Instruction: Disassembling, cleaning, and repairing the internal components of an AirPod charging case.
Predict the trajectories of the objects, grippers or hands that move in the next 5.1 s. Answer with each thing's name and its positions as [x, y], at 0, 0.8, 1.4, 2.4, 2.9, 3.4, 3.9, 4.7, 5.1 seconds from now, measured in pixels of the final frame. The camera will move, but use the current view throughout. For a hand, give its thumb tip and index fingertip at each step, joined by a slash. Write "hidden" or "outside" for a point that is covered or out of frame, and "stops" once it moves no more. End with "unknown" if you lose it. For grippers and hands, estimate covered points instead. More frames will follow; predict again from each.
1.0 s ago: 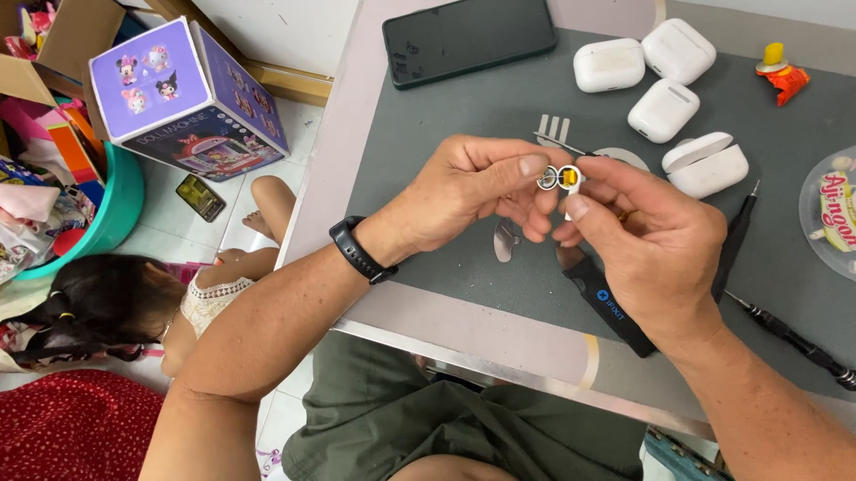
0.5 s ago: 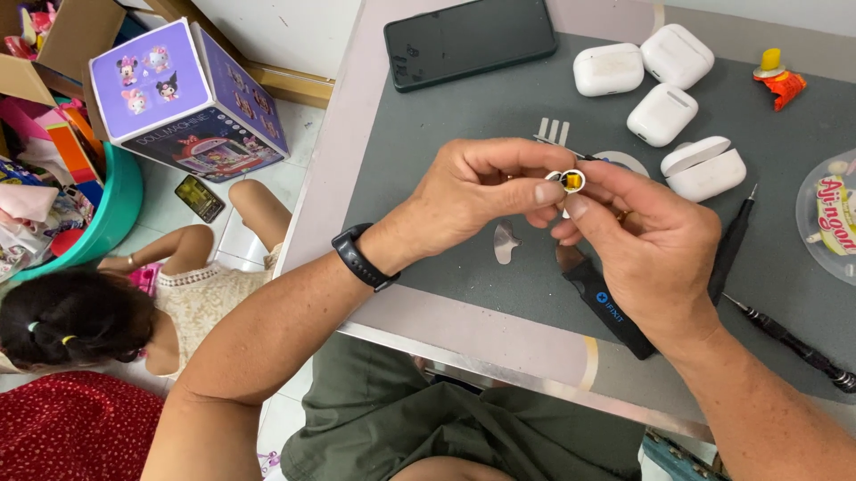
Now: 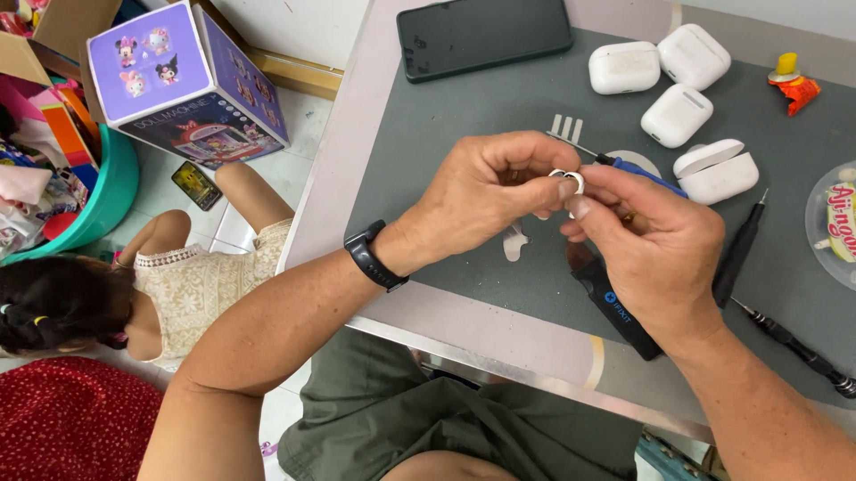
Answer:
opened white AirPod earbud: [571, 184] [580, 177] [587, 177] [581, 176] [582, 175] [582, 175] [579, 174] [565, 181] [553, 177]
left hand: [564, 193]/[578, 176] [546, 172]/[577, 151] [551, 185]/[581, 151] [557, 198]/[580, 152] [553, 192]/[579, 155] [553, 199]/[574, 162] [557, 198]/[574, 152] [553, 196]/[568, 170] [541, 191]/[562, 160]
right hand: [580, 206]/[582, 170] [585, 201]/[590, 161] [588, 199]/[594, 156] [582, 203]/[591, 160] [591, 200]/[604, 160] [588, 201]/[599, 162] [594, 199]/[592, 165] [610, 205]/[582, 183] [587, 199]/[584, 178]

